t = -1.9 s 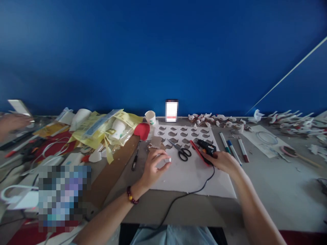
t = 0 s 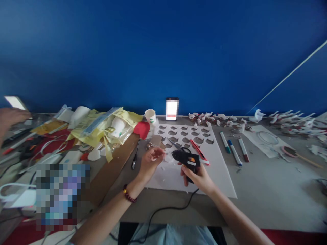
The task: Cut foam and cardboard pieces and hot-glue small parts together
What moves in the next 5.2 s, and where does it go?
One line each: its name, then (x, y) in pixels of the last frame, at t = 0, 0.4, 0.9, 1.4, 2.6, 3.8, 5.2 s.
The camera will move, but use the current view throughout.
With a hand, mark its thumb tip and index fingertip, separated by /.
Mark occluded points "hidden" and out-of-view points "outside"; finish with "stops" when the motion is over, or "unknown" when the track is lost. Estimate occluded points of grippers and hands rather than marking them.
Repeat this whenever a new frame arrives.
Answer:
black hot glue gun: (188, 161) (187, 162) (186, 161) (186, 161) (186, 161) (195, 187) (193, 187)
tiny white foam piece: (166, 152) (167, 154) (167, 154) (167, 155) (167, 154) (165, 152) (173, 161)
left hand: (166, 155)/(162, 153) (167, 155)/(163, 153) (167, 155)/(164, 153) (167, 155)/(164, 153) (166, 155)/(163, 153) (164, 154)/(163, 152) (173, 163)/(168, 159)
right hand: (182, 166)/(179, 166) (180, 166)/(182, 175) (180, 165)/(183, 177) (180, 166)/(184, 177) (181, 165)/(185, 172) (192, 190)/(200, 202) (173, 164)/(172, 161)

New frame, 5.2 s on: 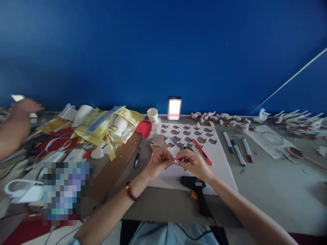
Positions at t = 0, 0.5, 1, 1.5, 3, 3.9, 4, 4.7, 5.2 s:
left hand: (176, 162)/(171, 158) (169, 162)/(172, 155) (171, 161)/(172, 155) (174, 162)/(172, 154) stops
right hand: (176, 163)/(175, 160) (180, 155)/(179, 154) (178, 157)/(178, 156) (179, 159)/(176, 159) (180, 157)/(178, 154) (179, 160)/(176, 159) stops

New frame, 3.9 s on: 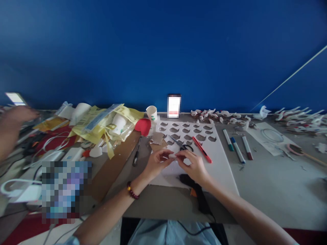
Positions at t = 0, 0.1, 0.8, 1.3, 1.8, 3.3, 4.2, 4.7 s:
white foam bird cutout: (172, 156) (172, 156) (172, 156) (172, 156) (171, 156) (166, 150) (170, 153) (172, 155)
left hand: (176, 159)/(173, 155) (176, 159)/(173, 155) (176, 160)/(173, 156) (176, 160)/(173, 156) (174, 159)/(172, 152) (166, 149)/(166, 150) (172, 156)/(171, 150) (171, 158)/(170, 153)
right hand: (178, 158)/(175, 157) (178, 158)/(175, 157) (178, 158)/(176, 157) (178, 158)/(176, 157) (177, 160)/(174, 156) (180, 154)/(178, 149) (183, 155)/(179, 156) (180, 160)/(179, 161)

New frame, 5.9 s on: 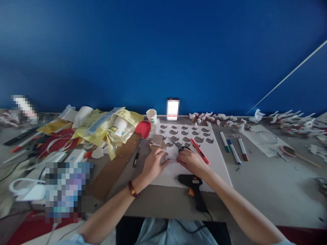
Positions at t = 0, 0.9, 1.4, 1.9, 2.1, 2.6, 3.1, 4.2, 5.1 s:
black hot glue gun: (193, 184) (193, 184) (193, 184) (193, 184) (193, 184) (193, 184) (193, 185) (191, 156) (187, 161)
tiny white foam piece: hidden (174, 158) (173, 159) (173, 159) (173, 160) (169, 157) (168, 154) stops
left hand: (168, 160)/(168, 155) (174, 161)/(173, 161) (170, 160)/(171, 161) (170, 160)/(171, 161) (170, 160)/(171, 161) (168, 157)/(168, 158) (167, 156)/(167, 157) (165, 154)/(165, 155) (168, 154)/(167, 156)
right hand: (179, 161)/(178, 162) (175, 157)/(176, 159) (178, 160)/(176, 161) (179, 161)/(176, 161) (179, 161)/(176, 161) (189, 176)/(198, 178) (194, 195)/(198, 198) (185, 159)/(181, 160) (181, 164)/(183, 172)

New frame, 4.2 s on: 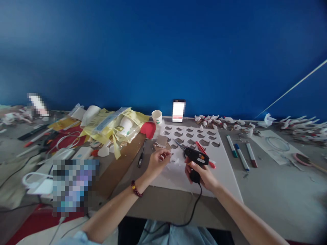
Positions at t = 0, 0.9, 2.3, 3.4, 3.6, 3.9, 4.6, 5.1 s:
black hot glue gun: (197, 159) (193, 164) (195, 160) (193, 164) stops
tiny white foam piece: (172, 154) (173, 156) (181, 169) (172, 156) stops
left hand: (170, 155)/(170, 157) (173, 156)/(172, 158) (180, 170)/(181, 169) (171, 157)/(172, 158) stops
right hand: (190, 162)/(186, 162) (186, 166)/(188, 175) (184, 167)/(185, 167) (188, 166)/(187, 173) (188, 166)/(187, 174) (187, 167)/(187, 176) stops

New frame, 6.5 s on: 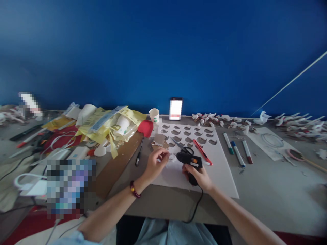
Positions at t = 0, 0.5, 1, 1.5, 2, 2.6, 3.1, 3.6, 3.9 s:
black hot glue gun: (191, 161) (189, 162) (195, 157) (197, 178) (193, 181) (194, 182) (191, 177) stops
left hand: (169, 154)/(169, 156) (169, 155)/(169, 157) (165, 151)/(166, 154) stops
right hand: (185, 164)/(184, 171) (183, 165)/(184, 172) (189, 160)/(192, 167) (194, 175)/(202, 182) (193, 176)/(197, 180) (193, 175)/(201, 185) (191, 169)/(198, 178) (180, 163)/(179, 162) (171, 160)/(169, 155)

